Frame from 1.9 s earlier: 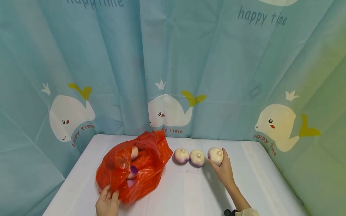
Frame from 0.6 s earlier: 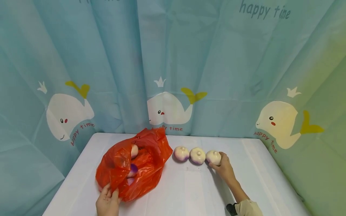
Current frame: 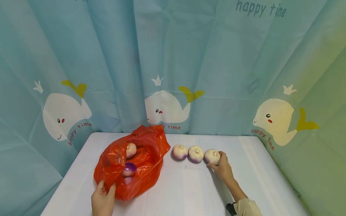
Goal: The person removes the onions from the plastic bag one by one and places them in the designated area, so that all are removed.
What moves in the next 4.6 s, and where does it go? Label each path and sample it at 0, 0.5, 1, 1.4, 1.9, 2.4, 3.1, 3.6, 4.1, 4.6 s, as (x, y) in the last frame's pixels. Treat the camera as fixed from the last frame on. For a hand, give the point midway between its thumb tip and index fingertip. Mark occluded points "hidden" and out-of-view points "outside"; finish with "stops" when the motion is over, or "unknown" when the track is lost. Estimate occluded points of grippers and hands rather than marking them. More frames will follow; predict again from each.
right hand: (214, 159) (215, 159) (216, 157) (200, 146) (164, 144) (141, 142) (129, 160) (124, 171) (121, 175) (129, 170)

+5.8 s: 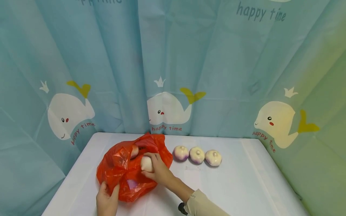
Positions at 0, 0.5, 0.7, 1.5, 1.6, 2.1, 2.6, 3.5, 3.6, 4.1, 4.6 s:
white and purple onion: (147, 164) (159, 158) (166, 160) (188, 165) (191, 164) (207, 160) (222, 157) (236, 155) (237, 155) (232, 161) (231, 162)
left hand: (114, 181) (114, 182) (113, 182) (112, 184) (111, 185) (111, 186) stops
right hand: (142, 164) (158, 158) (164, 159) (188, 164) (191, 165) (209, 160) (223, 156) (237, 154) (240, 154) (235, 161) (234, 163)

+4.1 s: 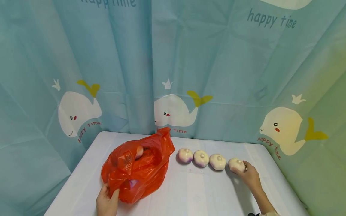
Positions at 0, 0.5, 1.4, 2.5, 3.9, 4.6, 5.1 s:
left hand: (115, 187) (115, 186) (116, 187) (119, 177) (119, 181) stops
right hand: (239, 166) (239, 167) (239, 167) (205, 151) (142, 154) (135, 181) (131, 182)

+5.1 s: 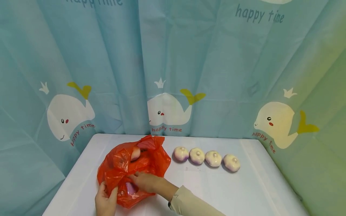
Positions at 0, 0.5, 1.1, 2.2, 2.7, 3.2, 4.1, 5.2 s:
white and purple onion: (131, 188) (131, 192) (132, 189) (138, 172) (139, 173) (152, 161) (162, 161) (182, 154)
right hand: (127, 183) (124, 188) (125, 186) (135, 171) (136, 173) (149, 161) (160, 161) (182, 154)

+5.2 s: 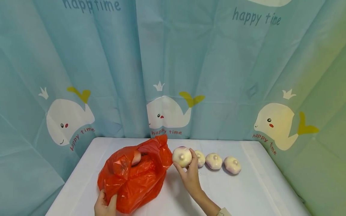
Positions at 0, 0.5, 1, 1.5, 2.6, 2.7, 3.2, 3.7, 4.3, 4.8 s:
white and purple onion: (182, 157) (179, 165) (176, 174) (177, 174) (179, 177) stops
right hand: (182, 157) (180, 164) (176, 173) (178, 173) (180, 177) (181, 177) (183, 177) (183, 178) (181, 161) (166, 151)

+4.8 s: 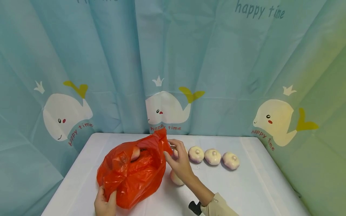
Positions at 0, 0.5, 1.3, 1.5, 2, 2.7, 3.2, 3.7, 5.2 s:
white and purple onion: (135, 153) (135, 153) (135, 153) (135, 153) (135, 153) (132, 156) (131, 158) (130, 162) (132, 167)
left hand: (111, 187) (106, 186) stops
right hand: (165, 148) (146, 144) (134, 153) (134, 155) (135, 157) (133, 161) (131, 161) stops

